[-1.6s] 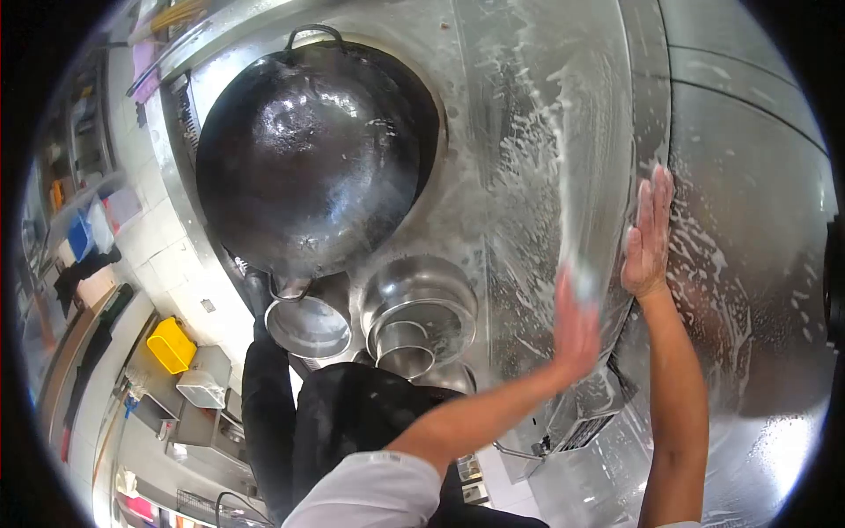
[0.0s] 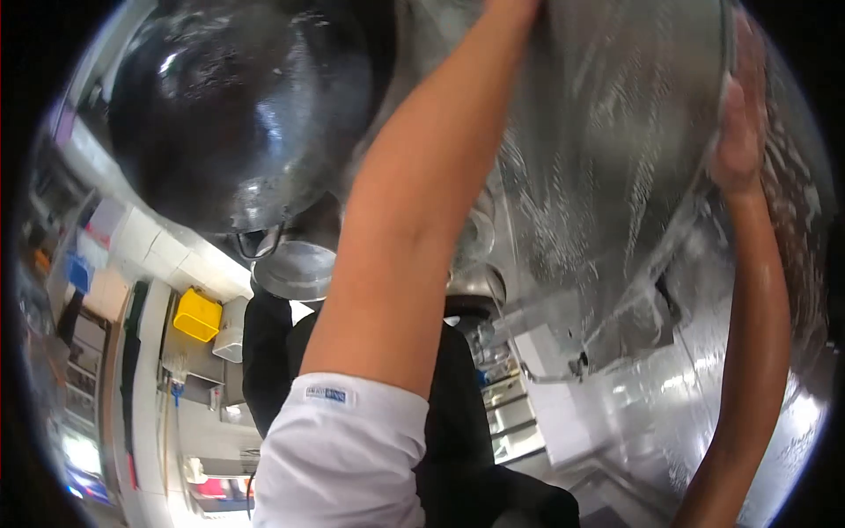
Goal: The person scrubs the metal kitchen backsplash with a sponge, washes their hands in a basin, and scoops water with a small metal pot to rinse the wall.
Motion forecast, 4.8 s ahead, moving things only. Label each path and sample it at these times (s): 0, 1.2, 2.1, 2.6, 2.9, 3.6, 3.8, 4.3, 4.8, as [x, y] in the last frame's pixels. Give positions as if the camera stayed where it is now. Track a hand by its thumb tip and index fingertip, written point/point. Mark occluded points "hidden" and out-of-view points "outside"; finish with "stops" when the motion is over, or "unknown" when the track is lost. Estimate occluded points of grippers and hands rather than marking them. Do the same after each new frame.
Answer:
green and blue sponge: hidden [606, 209] hidden [314, 257] [307, 245] [595, 170] outside hidden hidden
left hand: outside [626, 236]/[588, 179] unknown

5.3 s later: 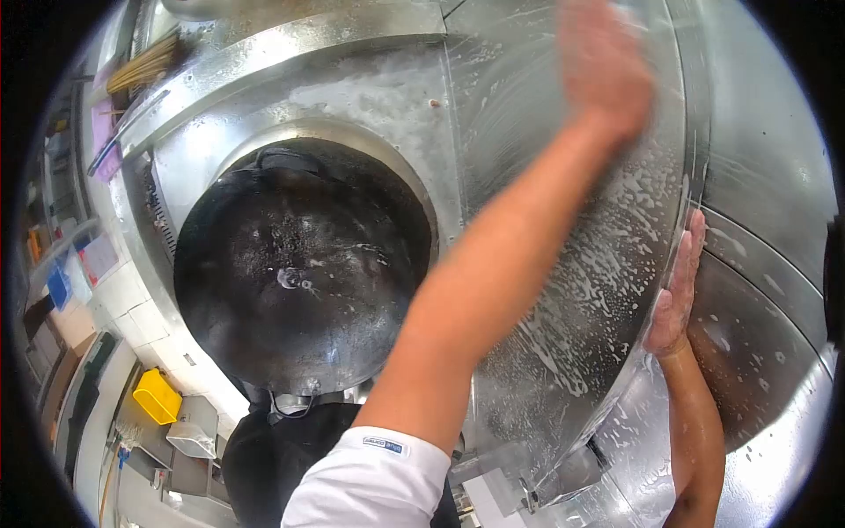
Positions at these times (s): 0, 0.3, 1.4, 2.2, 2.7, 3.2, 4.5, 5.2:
green and blue sponge: [621, 20] [460, 190] [482, 363] [498, 348] [472, 331] [303, 436] [641, 380] [636, 282]
left hand: [608, 38]/[573, 1] [462, 183]/[454, 193] [488, 353]/[498, 349] [508, 356]/[493, 340] [483, 338]/[471, 330] [315, 437]/[297, 429] [614, 395]/[652, 374] [641, 307]/[638, 259]
right hand: [666, 289]/[687, 222] [671, 286]/[693, 216] [675, 278]/[697, 213] [575, 414]/[621, 382] [575, 426]/[615, 386] [575, 422]/[620, 386] [601, 407]/[630, 373] [608, 405]/[631, 373]

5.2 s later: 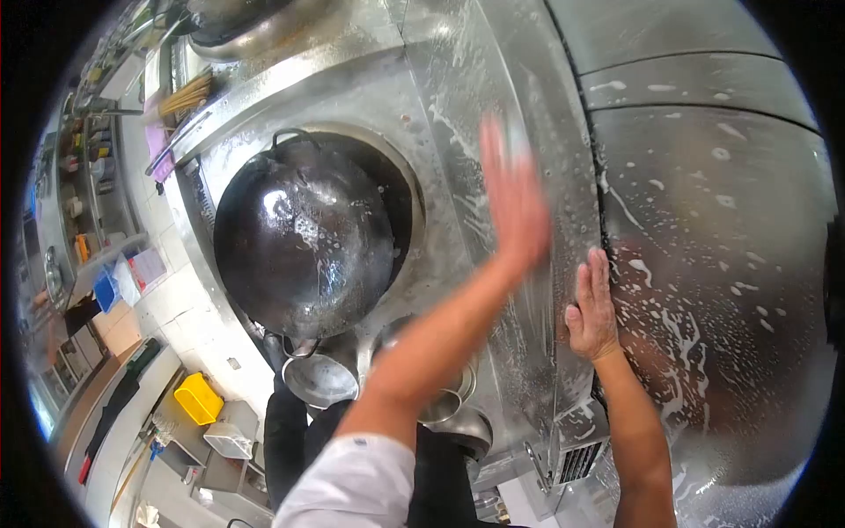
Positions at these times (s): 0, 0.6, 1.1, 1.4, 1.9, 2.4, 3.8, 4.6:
green and blue sponge: [516, 143] [482, 230] [472, 317] [464, 364] [324, 366] [319, 365] [329, 404] [386, 436]
yellow scouring sheet: hidden hidden hidden hidden hidden hidden [377, 416] [420, 445]
left hand: [535, 165]/[509, 124] [487, 225]/[478, 221] [475, 263]/[485, 266] [465, 368]/[459, 355] [334, 372]/[316, 354] [319, 374]/[308, 358] [333, 409]/[331, 395] [390, 439]/[390, 414]
right hand: [571, 304]/[583, 259] [570, 297]/[580, 251] [570, 294]/[579, 246] [563, 293]/[571, 247] [558, 318]/[582, 294] [328, 378]/[333, 363] [389, 415]/[405, 400] [418, 441]/[427, 419]

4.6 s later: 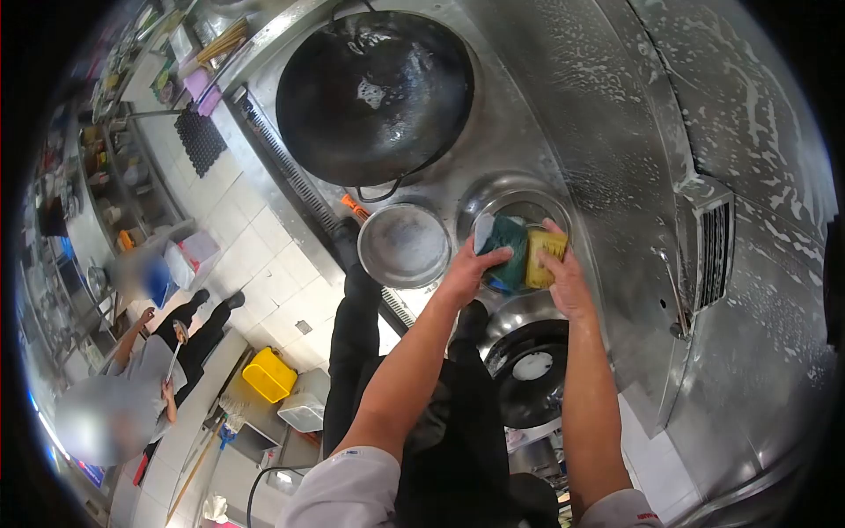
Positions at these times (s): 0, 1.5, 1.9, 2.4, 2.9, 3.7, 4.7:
green and blue sponge: [500, 251] [394, 245] [642, 139] [603, 91] [595, 98] [651, 137] [602, 92]
yellow scouring sheet: [544, 257] [386, 234] [645, 122] [622, 102] [604, 99] hidden hidden
left hand: [508, 245]/[499, 223] [408, 239]/[389, 239] [631, 156]/[625, 114] [613, 95]/[585, 68] [604, 118]/[586, 78] [654, 143]/[640, 110] [611, 89]/[587, 72]
right hand: [542, 245]/[544, 224] [643, 62]/[641, 37] [646, 65]/[633, 32] [645, 65]/[633, 32] [644, 69]/[632, 31] [641, 65]/[628, 28] [637, 61]/[623, 24]

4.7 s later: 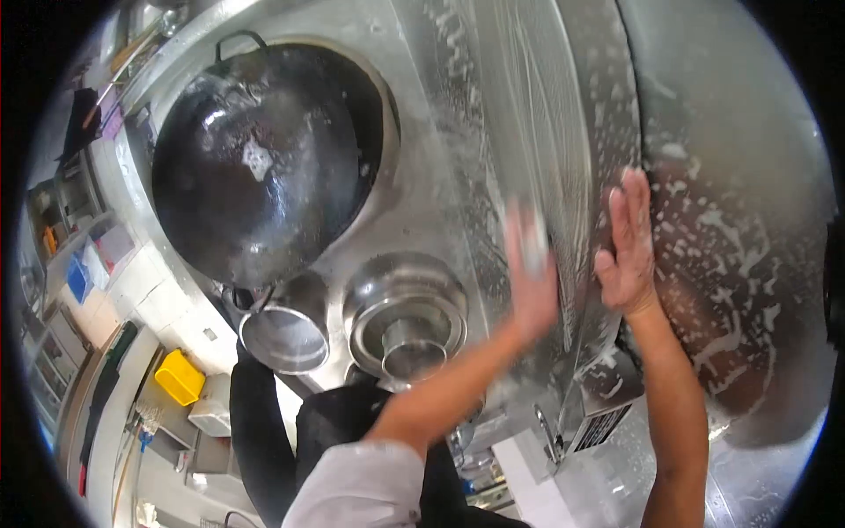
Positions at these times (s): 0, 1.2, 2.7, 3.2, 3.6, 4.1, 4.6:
green and blue sponge: [535, 242] [532, 306] [521, 90] outside [495, 47] [556, 144] [528, 327]
left hand: [548, 240]/[526, 202] [539, 307]/[529, 271] [553, 127]/[521, 84] [566, 39]/[545, 11] [509, 50]/[494, 35] [566, 135]/[546, 79] [543, 309]/[530, 286]
right hand: [601, 250]/[615, 183] [601, 244]/[618, 175] [607, 232]/[623, 167] unknown

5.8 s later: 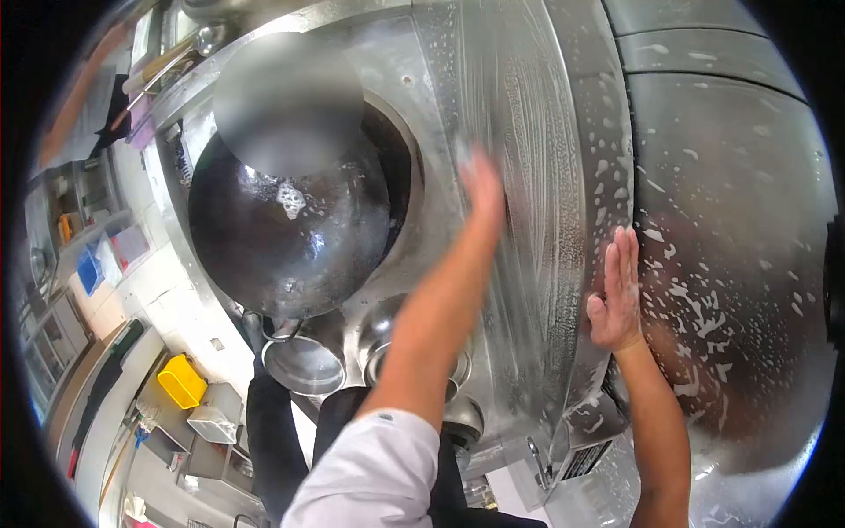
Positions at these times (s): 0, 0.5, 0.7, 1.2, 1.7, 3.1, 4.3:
green and blue sponge: [465, 153] [328, 375] [300, 358] [316, 368] stops
small metal pot: [429, 386] [429, 386] [429, 386] [429, 386] [421, 370] [541, 445] [576, 378]
left hand: [474, 142]/[470, 145] [346, 375]/[342, 367] [304, 360]/[289, 352] [408, 442]/[426, 436] [421, 399]/[421, 388] [504, 475]/[514, 482] [639, 401]/[626, 382]
right hand: [593, 294]/[614, 239] [601, 285]/[617, 241] [572, 305]/[606, 271] [566, 451]/[601, 459] [563, 448]/[603, 457] [564, 450]/[609, 455] [564, 451]/[610, 452]

